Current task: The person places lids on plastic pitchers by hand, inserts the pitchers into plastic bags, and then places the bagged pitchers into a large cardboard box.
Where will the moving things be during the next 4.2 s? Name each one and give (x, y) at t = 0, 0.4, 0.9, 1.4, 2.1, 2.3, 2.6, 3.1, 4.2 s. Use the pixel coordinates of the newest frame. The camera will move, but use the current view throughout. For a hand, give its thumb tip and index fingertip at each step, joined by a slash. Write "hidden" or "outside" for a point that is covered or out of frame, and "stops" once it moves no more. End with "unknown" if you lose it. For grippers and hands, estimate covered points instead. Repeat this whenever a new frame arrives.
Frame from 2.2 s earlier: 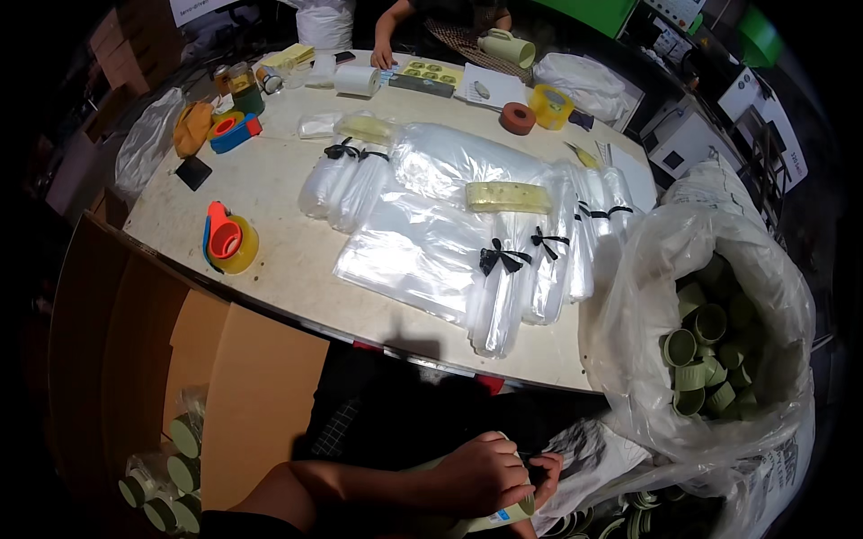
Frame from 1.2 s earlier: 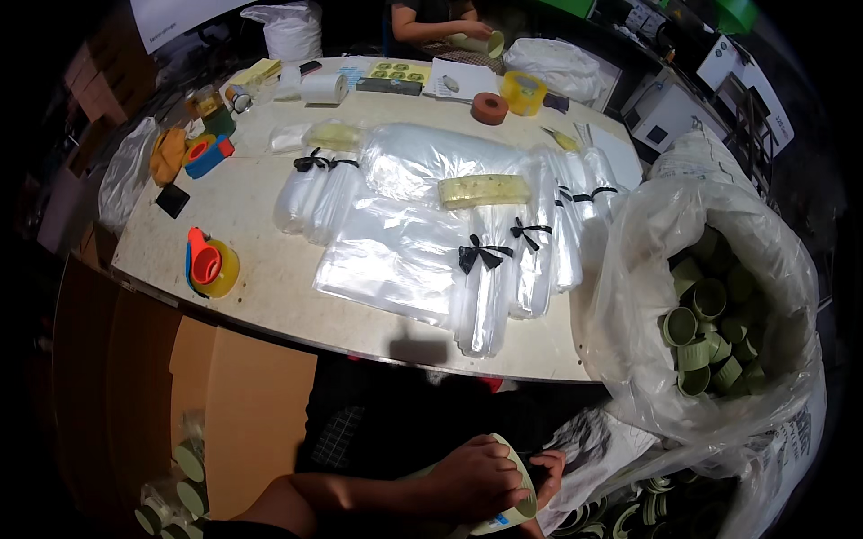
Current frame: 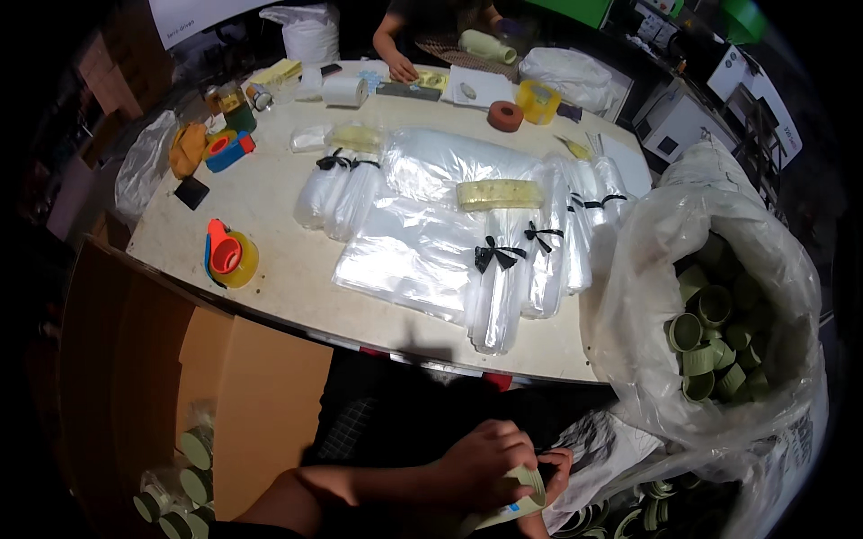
pale green plastic pitcher: (496, 499) (472, 467) (471, 496) (471, 493) (473, 491) (472, 488) (472, 489) (474, 488) (459, 481)
left hand: (528, 487)/(526, 469) (447, 526)/(459, 494) (432, 521)/(454, 501) (435, 512)/(452, 491) (443, 505)/(455, 485) (440, 505)/(453, 485) (438, 505)/(453, 483) (438, 502)/(452, 477) (429, 483)/(437, 466)
right hand: (560, 468)/(539, 460) (549, 472)/(531, 471) (560, 533)/(574, 528) (553, 523)/(566, 516) (553, 521)/(569, 511) (555, 517)/(576, 511) (555, 522)/(574, 507) (557, 525)/(573, 511) (626, 533)/(626, 520)

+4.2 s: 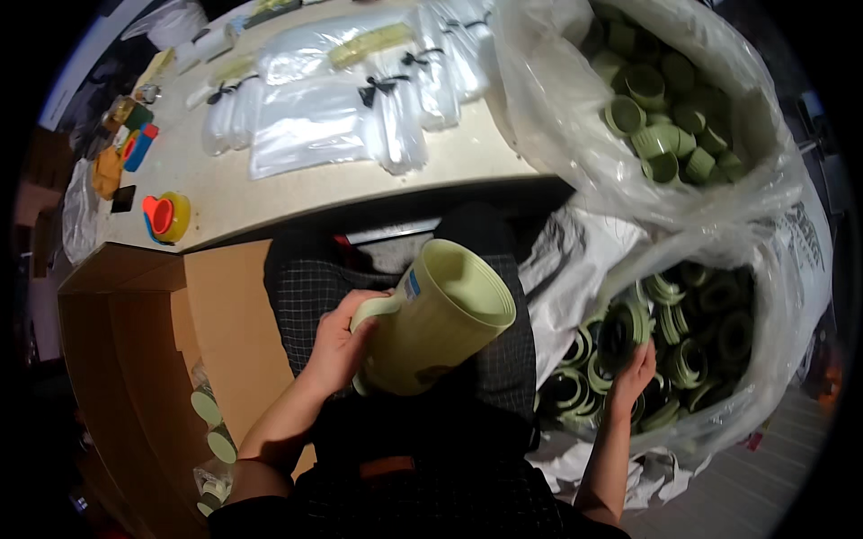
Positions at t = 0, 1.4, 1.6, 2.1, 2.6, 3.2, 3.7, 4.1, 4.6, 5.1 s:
pale green plastic pitcher: hidden (314, 63) (314, 144) (326, 185) (173, 161) stops
green ring-shaped lid: (623, 337) (483, 297) (476, 284) (473, 281) (468, 273) stops
left hand: (382, 316)/(388, 297) (341, 292)/(333, 250) (310, 141)/(253, 103) (282, 166)/(283, 155) (227, 176)/(233, 179) (352, 132)/(348, 136) (394, 137)/(400, 137) (360, 133)/(319, 99) (376, 130)/(383, 136) (396, 192)/(386, 181)
right hand: (643, 342)/(639, 329) (507, 256)/(501, 216) (469, 262)/(459, 227) (472, 258)/(459, 237) (463, 248)/(450, 228) (484, 156)/(452, 155) (417, 172)/(415, 164) (427, 181)/(421, 181) (408, 194)/(408, 184) (432, 188)/(432, 173)

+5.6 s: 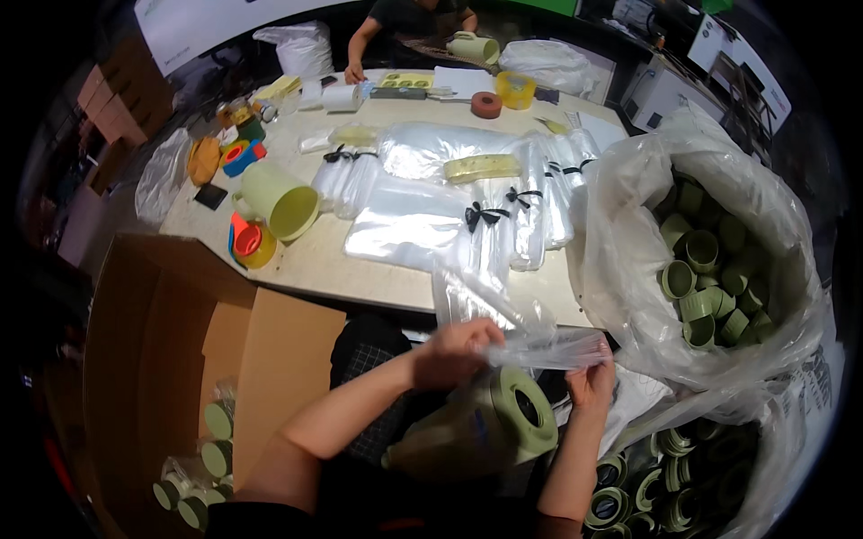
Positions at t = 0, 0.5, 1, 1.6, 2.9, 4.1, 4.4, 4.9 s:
pale green plastic pitcher: (468, 427) (468, 427) (468, 427) (434, 375) (208, 330) hidden hidden (244, 348)
pale green plastic pitcher: (278, 199) (278, 199) (278, 199) (278, 199) (278, 199) (267, 201) (313, 177) (493, 321)
green ring-shaped lid: (525, 410) (525, 410) (525, 410) (440, 331) hidden hidden hidden hidden
green cup-shaped cap: hidden hidden hidden hidden hidden hidden (707, 295) (596, 320)
clear plastic bag: (512, 323) (449, 336) (446, 258) (434, 313) (223, 316) hidden hidden hidden
left hand: (491, 355)/(493, 339) (416, 419)/(406, 387) (394, 254)/(388, 257) (385, 389)/(378, 390) (182, 364)/(195, 366) (268, 174)/(280, 179) (276, 216)/(277, 206) (366, 307)/(385, 298)
right hand: (601, 334)/(601, 333) (467, 442)/(464, 440) (558, 279)/(554, 282) (477, 403)/(477, 398) (346, 472)/(333, 432) (584, 344)/(596, 327) (689, 299)/(722, 277) (585, 345)/(624, 305)

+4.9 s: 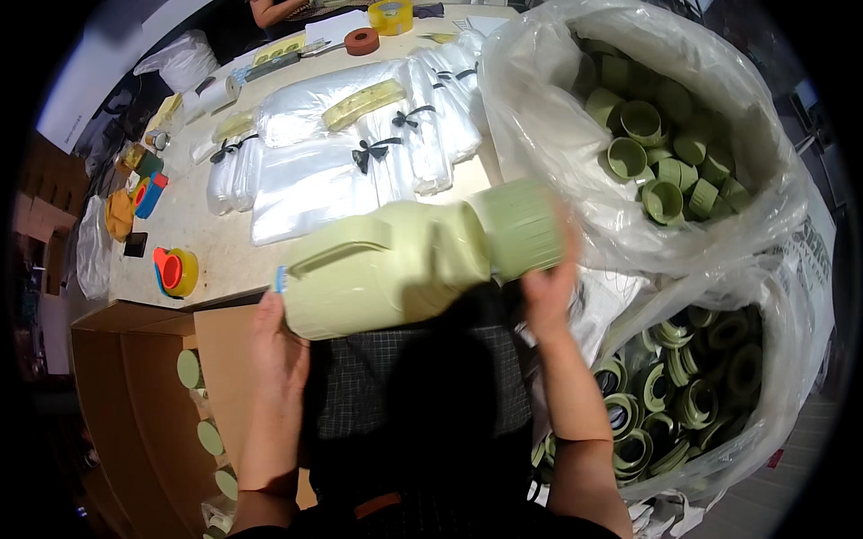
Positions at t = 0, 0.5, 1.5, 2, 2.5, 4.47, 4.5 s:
pale green plastic pitcher: (384, 267) (374, 316) (437, 381) (439, 397) (431, 398) (420, 381) (420, 381)
green ring-shaped lid: hidden hidden (658, 336) (541, 342) (473, 363) (453, 346) (453, 346)
green cup-shaped cap: (520, 228) (496, 332) (378, 440) (369, 441) hidden hidden hidden
left hand: (272, 293)/(290, 276) (274, 367)/(271, 345) (394, 400)/(390, 358) (388, 396)/(400, 369) (422, 443)/(411, 397) (338, 195)/(335, 200) (336, 194)/(333, 200)
right hand: (513, 261)/(553, 202) (512, 315)/(485, 288) (662, 345)/(660, 353) (539, 389)/(552, 341) (479, 389)/(481, 345) (455, 237)/(412, 251) (451, 235)/(408, 247)

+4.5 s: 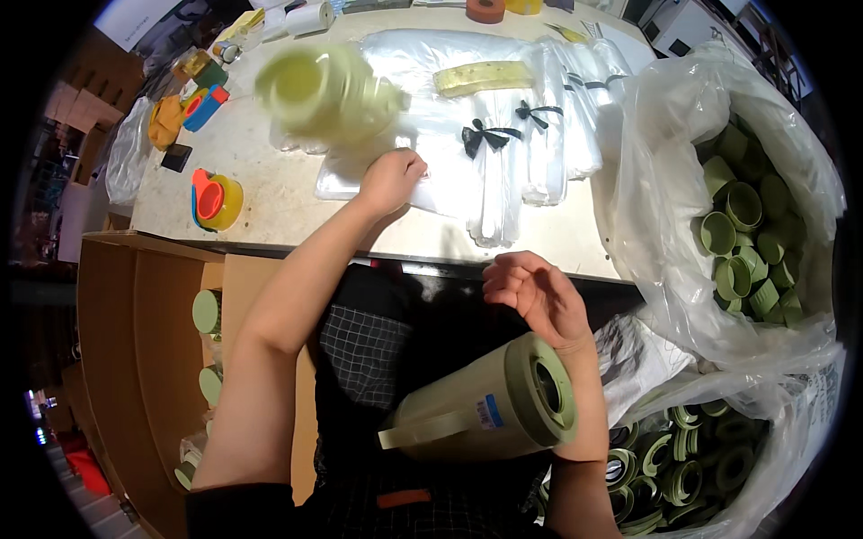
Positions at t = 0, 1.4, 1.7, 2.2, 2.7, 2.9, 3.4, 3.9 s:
pale green plastic pitcher: (476, 402) (476, 402) (476, 402) (398, 359) (155, 418) (175, 421) (184, 442) (194, 459)
green cup-shaped cap: hidden hidden (388, 429) (241, 430) (133, 409) (154, 413) (167, 444) (189, 457)
clear plastic bag: (398, 178) (487, 263) (526, 292) (413, 316) (187, 390) (205, 404) (220, 422) hidden
left hand: (420, 166)/(414, 171) (494, 302)/(496, 309) (463, 306)/(471, 294) (357, 418)/(352, 392) (192, 414)/(207, 423) (189, 403)/(201, 414) (224, 444)/(215, 448) (251, 462)/(248, 456)
right hand: (556, 265)/(502, 259) (505, 307)/(507, 299) (605, 316)/(604, 316) (434, 447)/(434, 414) (335, 487)/(306, 462) (372, 454)/(354, 435) (390, 428)/(385, 417) (395, 289)/(401, 255)

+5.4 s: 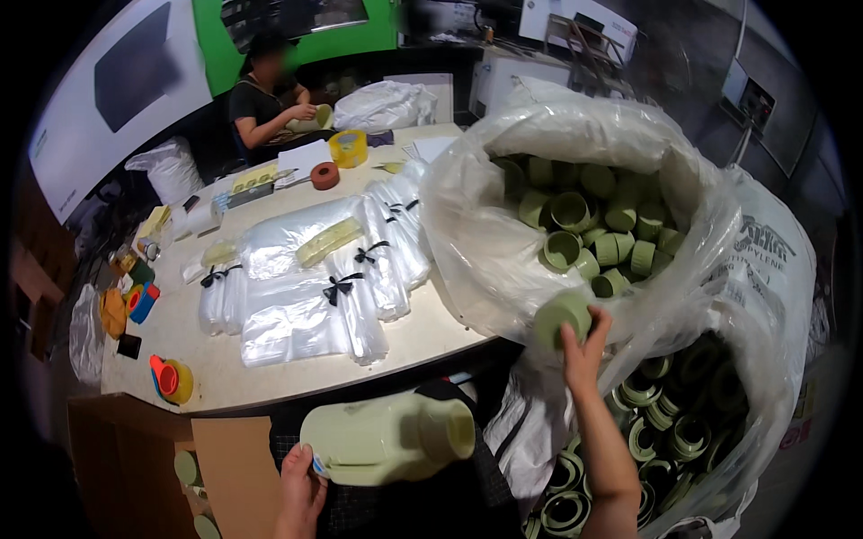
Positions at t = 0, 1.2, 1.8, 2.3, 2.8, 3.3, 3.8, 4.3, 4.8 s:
pale green plastic pitcher: (387, 438) (339, 408) (345, 432) (347, 392) (421, 479) (419, 470) (419, 471) (417, 471) (414, 483)
green ring-shaped lid: hidden hidden hidden hidden hidden hidden hidden (635, 393) (485, 427)
green cup-shaped cap: (561, 322) (442, 451) (452, 437) (443, 452) hidden hidden hidden hidden hidden
left hand: (309, 447)/(323, 438) (263, 451)/(257, 412) (295, 493)/(288, 483) (291, 456)/(282, 411) (378, 485)/(374, 460) (373, 481)/(371, 459) (384, 480)/(377, 457) (380, 480)/(376, 456) (373, 501)/(370, 475)
right hand: (566, 325)/(585, 307) (460, 421)/(421, 423) (459, 416)/(426, 414) (453, 444)/(444, 418) (546, 417)/(567, 395) (640, 386)/(647, 384) (634, 380)/(665, 358) (633, 395)/(641, 382) (497, 423)/(505, 410)

